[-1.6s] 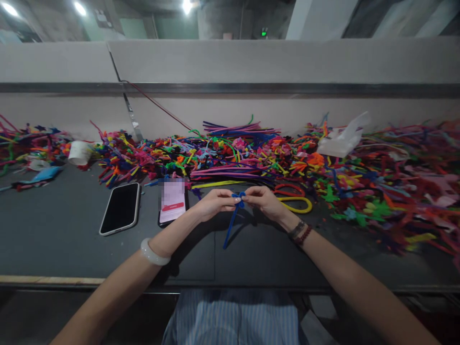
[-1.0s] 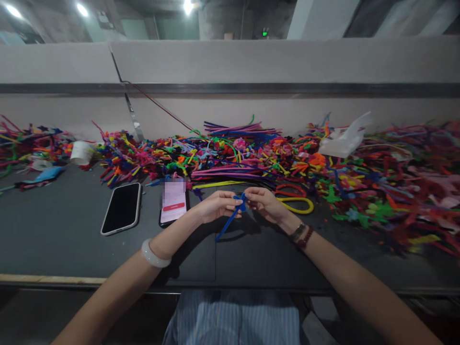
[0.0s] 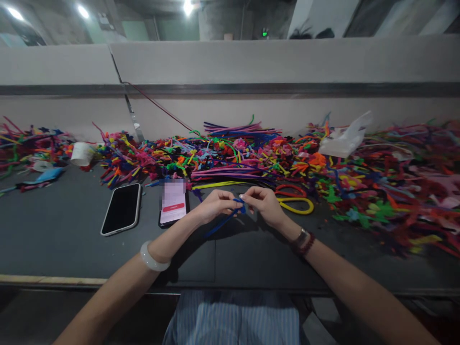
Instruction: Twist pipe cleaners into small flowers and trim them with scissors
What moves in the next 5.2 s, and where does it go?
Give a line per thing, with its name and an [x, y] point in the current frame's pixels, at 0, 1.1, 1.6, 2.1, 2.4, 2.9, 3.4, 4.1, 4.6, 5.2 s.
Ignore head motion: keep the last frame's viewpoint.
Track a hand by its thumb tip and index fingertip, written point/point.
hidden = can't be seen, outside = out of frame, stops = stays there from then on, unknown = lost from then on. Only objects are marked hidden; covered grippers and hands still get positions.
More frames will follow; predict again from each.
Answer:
left hand: [244, 206]/[236, 207] [243, 206]/[235, 207] [241, 203]/[239, 202] [241, 208]/[240, 208] [241, 209]/[239, 209] [239, 201]/[239, 203] [236, 195]/[238, 197] [234, 206]/[239, 201] [232, 202]/[236, 197] [239, 200]/[238, 206]
right hand: [240, 197]/[245, 202] [243, 197]/[250, 203] [244, 196]/[246, 200] [244, 205]/[237, 200] [243, 206]/[238, 203] [244, 201]/[240, 197] [245, 196]/[241, 192] [243, 197]/[244, 200] [242, 198]/[245, 202] [242, 196]/[242, 204]

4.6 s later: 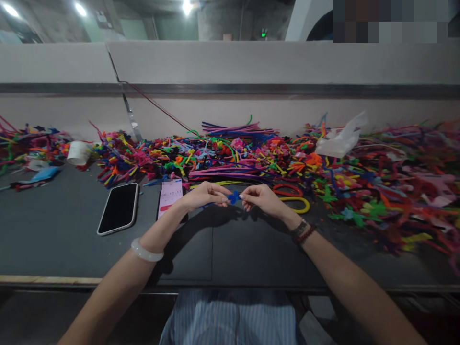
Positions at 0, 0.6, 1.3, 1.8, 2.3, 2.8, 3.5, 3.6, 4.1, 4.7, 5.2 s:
left hand: [229, 201]/[233, 196] [235, 199]/[235, 205] [237, 202]/[234, 208] [234, 205]/[236, 208] [233, 204]/[230, 211] [234, 204]/[238, 207] [234, 200]/[234, 206] [233, 201]/[237, 205] [232, 202]/[236, 204] stops
right hand: [239, 197]/[242, 201] [239, 195]/[239, 203] [238, 195]/[240, 206] [239, 206]/[240, 209] [238, 205]/[234, 209] [238, 206]/[239, 209] [237, 199]/[237, 203] [237, 199]/[239, 205] [238, 202]/[238, 204] [238, 194]/[239, 198] [238, 196]/[239, 200]

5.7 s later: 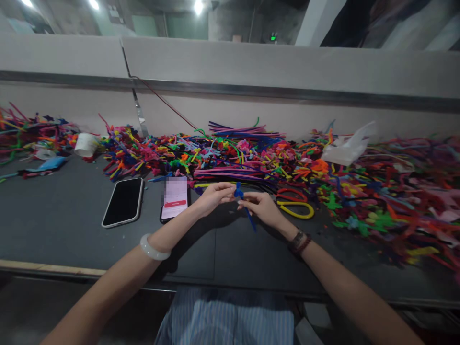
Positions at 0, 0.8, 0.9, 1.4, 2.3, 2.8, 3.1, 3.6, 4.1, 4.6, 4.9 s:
blue pipe cleaner flower: [239, 195] [241, 196] [241, 195] [240, 197] [242, 196] [240, 198] [240, 198] [241, 199] [243, 199] [243, 206] [244, 206]
left hand: [237, 190]/[238, 191] [240, 198]/[236, 198] [239, 195]/[236, 198] [239, 195]/[240, 197] [240, 194]/[238, 198] [241, 197]/[241, 199] [241, 199]/[241, 201] [241, 199]/[240, 202] [243, 201]/[239, 206] [245, 207]/[240, 213] [244, 207]/[240, 211]
right hand: [239, 203]/[235, 204] [255, 191]/[253, 188] [250, 194]/[251, 193] [241, 200]/[240, 201] [244, 197]/[243, 200] [242, 200]/[242, 205] [242, 200]/[242, 201] [244, 196]/[244, 195] [247, 197]/[245, 196] [250, 199]/[251, 208] [250, 203]/[253, 207]

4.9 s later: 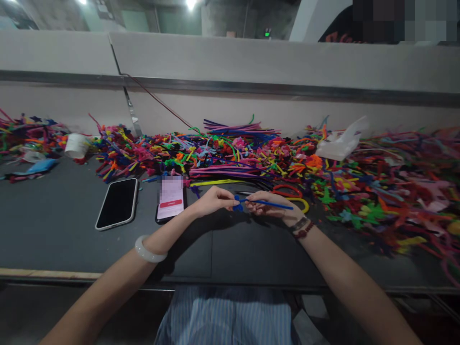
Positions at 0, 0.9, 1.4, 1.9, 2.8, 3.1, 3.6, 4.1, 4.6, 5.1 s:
left hand: [240, 204]/[236, 209] [240, 201]/[234, 202] [239, 202]/[232, 202] [240, 201]/[232, 201] [233, 197]/[237, 195] [235, 202]/[236, 200] stops
right hand: [246, 200]/[249, 204] [248, 196]/[245, 196] [243, 198]/[243, 195] [241, 197]/[242, 196] [241, 194]/[241, 202] stops

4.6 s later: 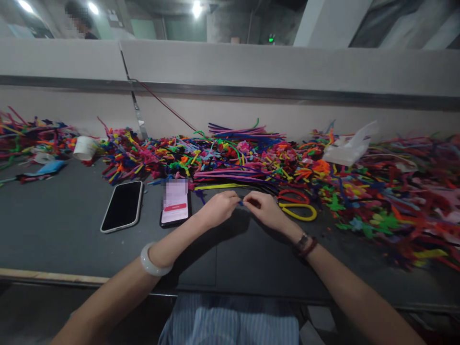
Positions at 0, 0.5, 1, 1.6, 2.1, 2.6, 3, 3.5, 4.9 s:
right hand: [243, 204]/[243, 208] [244, 200]/[245, 207] [244, 206]/[241, 209] [246, 199]/[245, 205] [240, 207]/[239, 210] [248, 203]/[242, 204] [247, 201]/[242, 200] [246, 204]/[243, 200] [246, 213]/[241, 210]

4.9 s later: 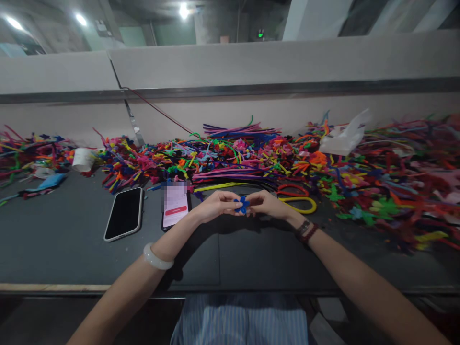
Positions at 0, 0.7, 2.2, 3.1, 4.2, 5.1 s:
blue pipe cleaner flower: [242, 204] [243, 197] [238, 196] stops
left hand: [242, 206]/[244, 204] [240, 199]/[241, 197] [238, 196]/[238, 195] [237, 197]/[236, 196] [240, 198]/[239, 197] [238, 199]/[238, 202]
right hand: [246, 211]/[241, 209] [247, 200]/[244, 202] [243, 196]/[239, 194] [240, 205]/[234, 198] [240, 201]/[239, 203] [241, 202]/[240, 205]

